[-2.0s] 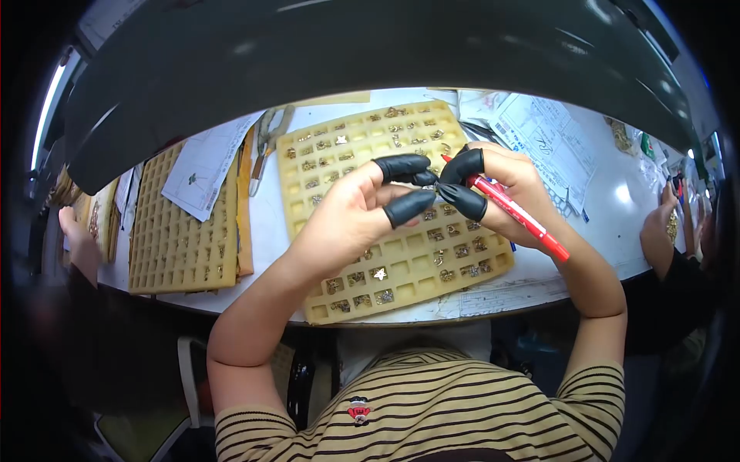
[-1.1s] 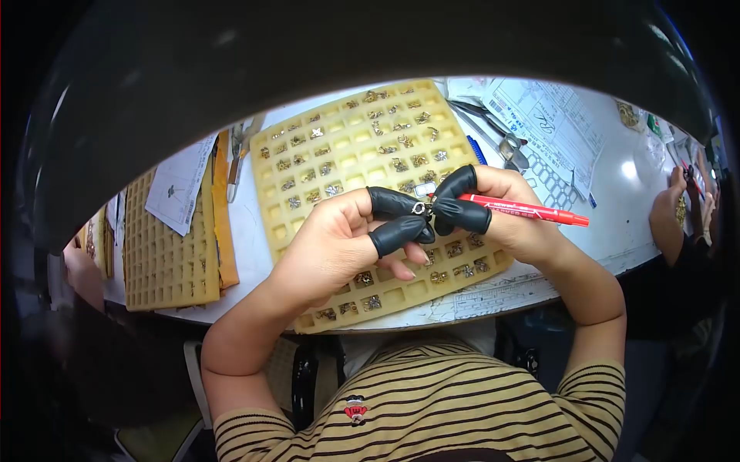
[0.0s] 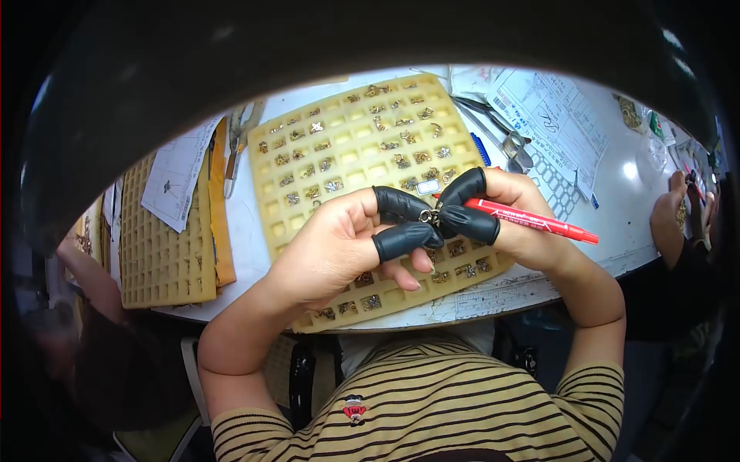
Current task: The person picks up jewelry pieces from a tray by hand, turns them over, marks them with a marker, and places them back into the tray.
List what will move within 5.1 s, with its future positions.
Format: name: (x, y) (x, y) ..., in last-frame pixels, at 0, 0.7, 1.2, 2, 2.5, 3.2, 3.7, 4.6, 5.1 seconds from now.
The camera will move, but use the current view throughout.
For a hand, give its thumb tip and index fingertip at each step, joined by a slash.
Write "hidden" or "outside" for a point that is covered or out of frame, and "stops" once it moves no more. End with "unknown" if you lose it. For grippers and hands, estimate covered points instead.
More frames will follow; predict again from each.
red marker pen: (521, 217) (520, 210) (509, 236) (512, 226) (510, 234) (503, 238) (502, 238) (502, 243) (499, 245)
small star-shaped metal pendant: (431, 215) (443, 205) (438, 213) (438, 211) (437, 206) (432, 207) stops
left hand: (417, 230)/(423, 221) (401, 234)/(430, 199) (417, 237)/(423, 227) (418, 235)/(428, 231) (410, 221)/(421, 226) (408, 230)/(414, 215) (409, 233)/(415, 214) (410, 223)/(412, 216) (408, 235)/(409, 217)
right hand: (453, 222)/(444, 214) (452, 219)/(434, 213) (448, 232)/(439, 201) (450, 231)/(440, 201) (448, 224)/(445, 199) (449, 224)/(444, 194) (452, 225)/(442, 197) (456, 228)/(450, 202) (452, 227)/(444, 202)

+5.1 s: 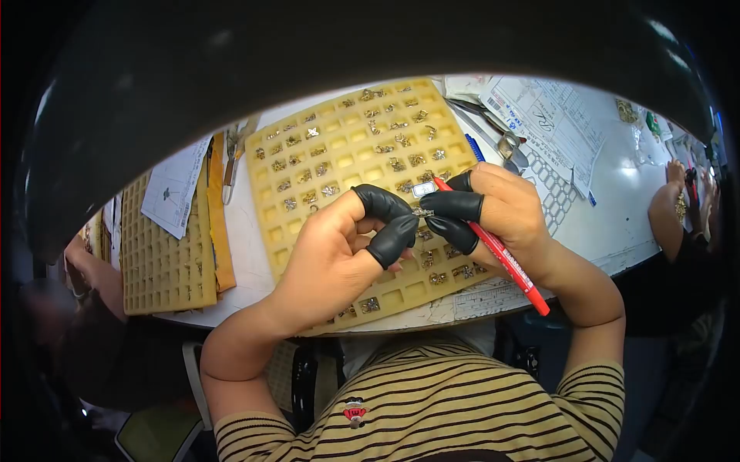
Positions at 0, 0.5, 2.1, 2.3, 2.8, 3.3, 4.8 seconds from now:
red marker pen: (495, 245) (493, 246) (516, 233) (512, 234) (525, 242) (521, 242) (521, 232)
left hand: (404, 237)/(405, 220) (404, 238)/(405, 223) (403, 216)/(412, 217) (399, 220)/(406, 217) (400, 222)/(404, 222) (403, 224)/(404, 225) (396, 213)/(412, 221)
right hand: (448, 229)/(438, 204) (444, 231)/(437, 206) (457, 220)/(449, 189) (462, 218)/(461, 170) (452, 236)/(446, 208) (450, 238)/(444, 210) (456, 212)/(449, 184)

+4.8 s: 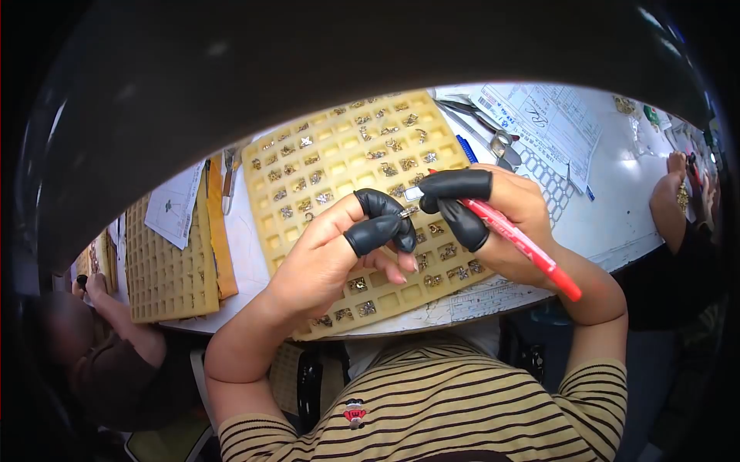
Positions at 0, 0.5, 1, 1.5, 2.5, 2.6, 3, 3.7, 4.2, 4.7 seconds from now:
red marker pen: (509, 232) (490, 247) (493, 244) (490, 250) (507, 254) (508, 253) (497, 248) (507, 240) (506, 257) (513, 248)
left hand: (382, 218)/(399, 226) (397, 234)/(396, 189) (394, 235)/(397, 212) (395, 236)/(398, 213) (394, 235)/(402, 212) (394, 235)/(402, 213) (392, 234)/(396, 211) (400, 235)/(409, 215) (400, 234)/(409, 214) (400, 233)/(409, 220)
right hand: (443, 215)/(433, 188) (439, 232)/(431, 206) (445, 228)/(431, 200) (444, 235)/(432, 208) (437, 244)/(434, 217) (438, 245)/(435, 218) (451, 231)/(434, 203) (449, 233)/(441, 195) (434, 243)/(431, 219) (443, 240)/(432, 211)

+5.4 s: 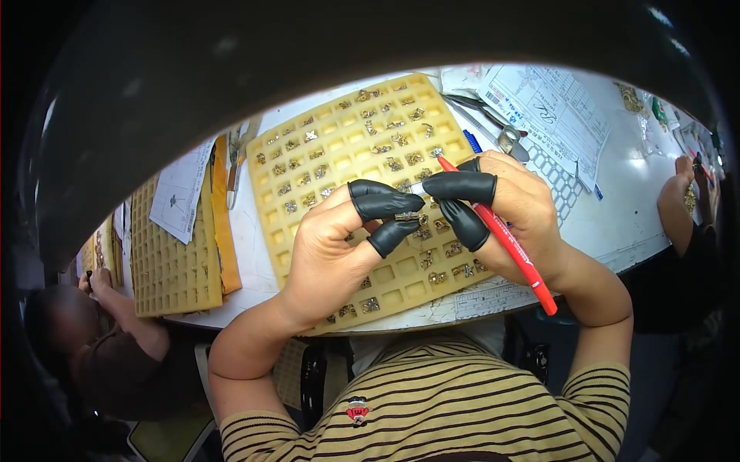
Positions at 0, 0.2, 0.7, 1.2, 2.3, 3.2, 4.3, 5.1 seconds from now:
red marker pen: (501, 233) (487, 234) (489, 239) (515, 209) (512, 205) (490, 229) (507, 221) (508, 208)
small star-shaped metal pendant: (408, 215) (413, 216) (415, 208) (419, 206) (419, 207) (417, 213) (427, 207) (430, 210)
left hand: (402, 231)/(411, 211) (408, 235)/(419, 213) (395, 227)/(403, 211) (412, 234)/(419, 222) (409, 226)/(420, 231) (402, 230)/(409, 230) (402, 232)/(409, 223) (400, 228)/(415, 228)
right hand: (457, 216)/(437, 185) (453, 224)/(430, 193) (453, 227)/(439, 201) (442, 213)/(429, 209) (444, 212)/(426, 211) (435, 237)/(411, 200) (441, 221)/(434, 195) (442, 226)/(437, 204)

